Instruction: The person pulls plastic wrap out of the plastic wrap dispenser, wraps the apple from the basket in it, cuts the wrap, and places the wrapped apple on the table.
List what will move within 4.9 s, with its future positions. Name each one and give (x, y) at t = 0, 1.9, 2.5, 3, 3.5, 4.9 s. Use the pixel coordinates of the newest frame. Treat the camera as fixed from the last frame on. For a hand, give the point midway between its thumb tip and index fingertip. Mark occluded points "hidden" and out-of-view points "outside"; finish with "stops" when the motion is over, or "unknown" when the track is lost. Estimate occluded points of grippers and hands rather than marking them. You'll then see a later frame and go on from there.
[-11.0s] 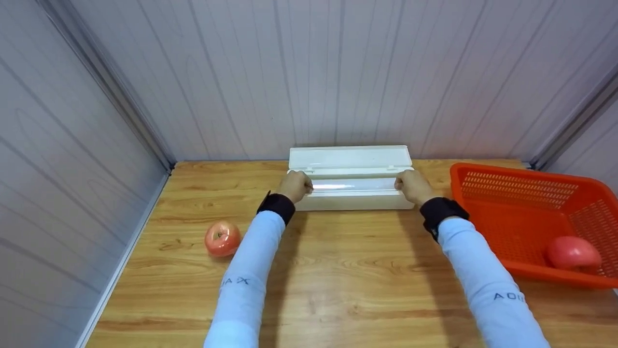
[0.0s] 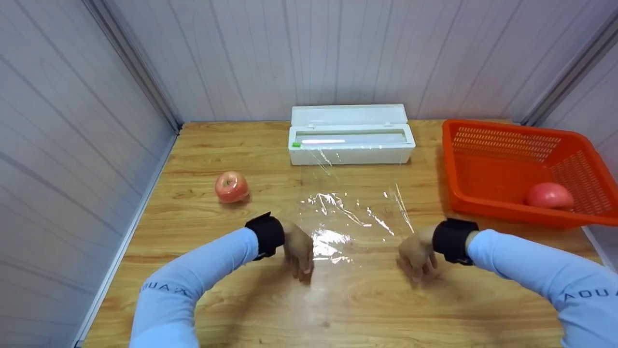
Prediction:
red apple: (549, 197) hidden (543, 191) (528, 159) (475, 156) (367, 228)
left hand: (303, 272) (333, 230) (338, 234) (337, 238) (336, 241) (366, 229)

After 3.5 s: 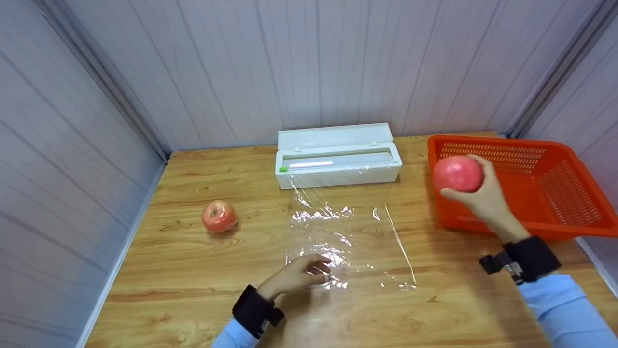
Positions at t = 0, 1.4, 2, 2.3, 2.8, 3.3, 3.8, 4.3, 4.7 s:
red apple: (458, 176) (355, 255) (348, 238) (347, 246) (344, 258) stops
left hand: (327, 268) (355, 256) (340, 238) (338, 245) (339, 258) (340, 258) (337, 259) (323, 294) (323, 279)
right hand: (453, 169) (350, 251) (352, 238) (348, 244) (344, 254) (346, 253) (346, 254) (362, 284) (360, 286)

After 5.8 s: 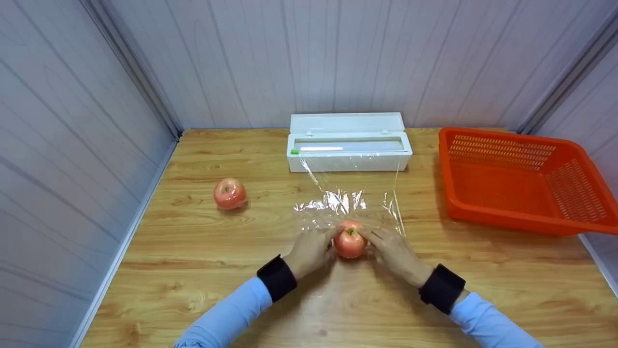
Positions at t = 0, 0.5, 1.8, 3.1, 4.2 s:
red apple: (351, 240) (350, 240) (352, 228) (352, 218) (352, 215)
clear plastic wrap sheet: (351, 206) (351, 200) (351, 197) (351, 194) (352, 192)
left hand: (336, 236) (336, 234) (338, 224) (348, 216) (350, 212)
right hand: (358, 238) (359, 233) (361, 220) (374, 222) unknown

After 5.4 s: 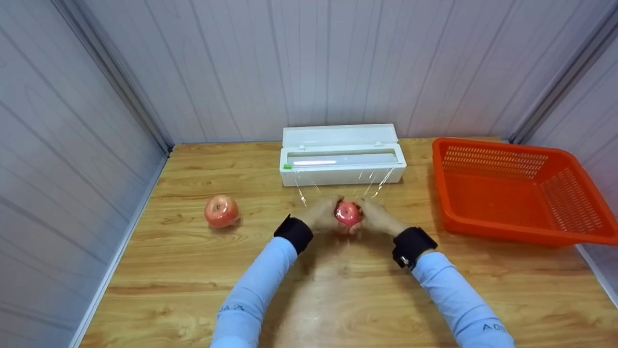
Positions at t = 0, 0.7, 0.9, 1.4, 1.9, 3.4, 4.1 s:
red apple: (348, 215) (346, 214) (346, 214) (347, 212) (348, 204) (344, 193) (343, 187)
clear plastic wrap sheet: (346, 196) (344, 197) (344, 197) (344, 195) (345, 191) (344, 187) (343, 183)
left hand: (343, 212) (341, 215) (342, 214) (344, 211) (344, 204) (337, 193) (338, 185)
right hand: (346, 215) (347, 213) (347, 213) (348, 207) (350, 201) (345, 191) (344, 184)

